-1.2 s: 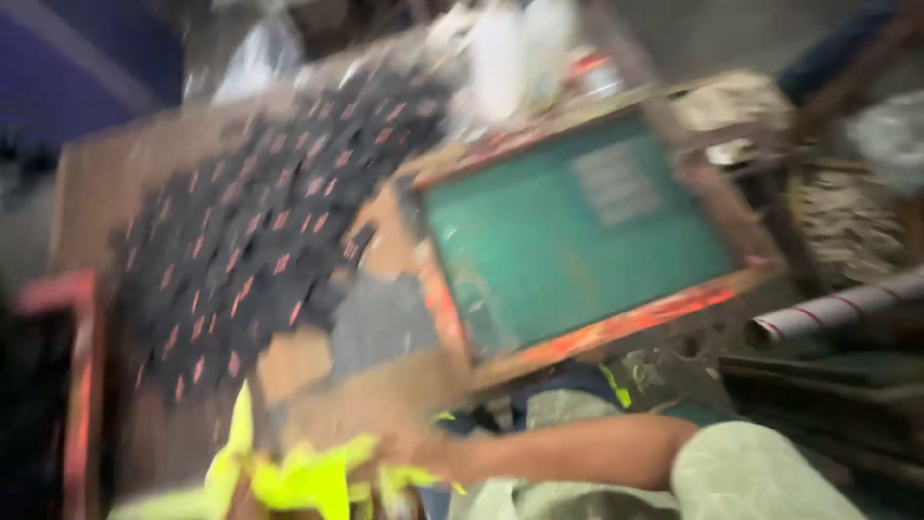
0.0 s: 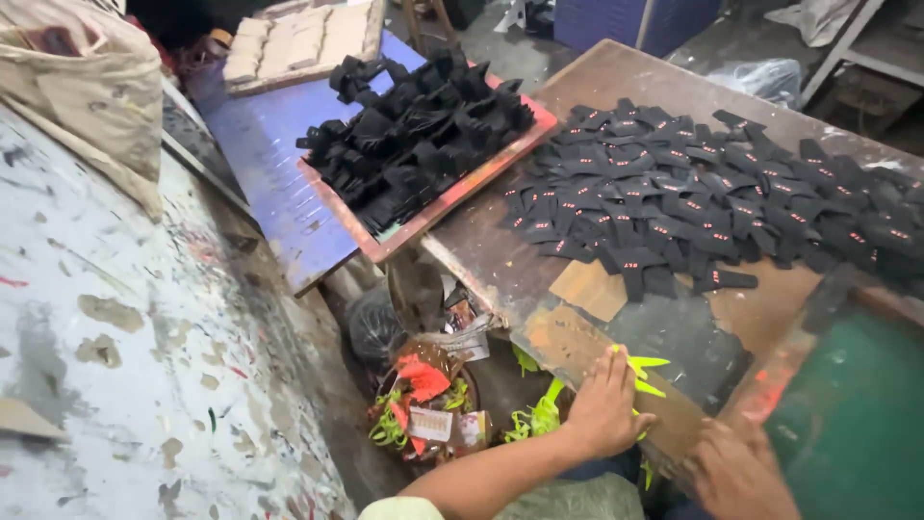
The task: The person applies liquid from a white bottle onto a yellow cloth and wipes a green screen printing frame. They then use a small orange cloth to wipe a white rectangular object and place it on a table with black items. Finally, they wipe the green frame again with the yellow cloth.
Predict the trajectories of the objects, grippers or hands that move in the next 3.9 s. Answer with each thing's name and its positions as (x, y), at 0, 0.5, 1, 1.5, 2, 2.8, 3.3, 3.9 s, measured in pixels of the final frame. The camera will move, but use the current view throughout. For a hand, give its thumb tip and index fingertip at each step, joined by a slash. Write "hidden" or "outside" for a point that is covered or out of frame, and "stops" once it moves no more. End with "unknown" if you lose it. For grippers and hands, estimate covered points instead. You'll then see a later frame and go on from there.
neon yellow cloth: (638, 378) outside hidden hidden hidden hidden hidden hidden
green screen printing frame with wooden border: (852, 412) outside hidden hidden hidden hidden hidden hidden
left hand: (647, 420)/(625, 364) outside unknown

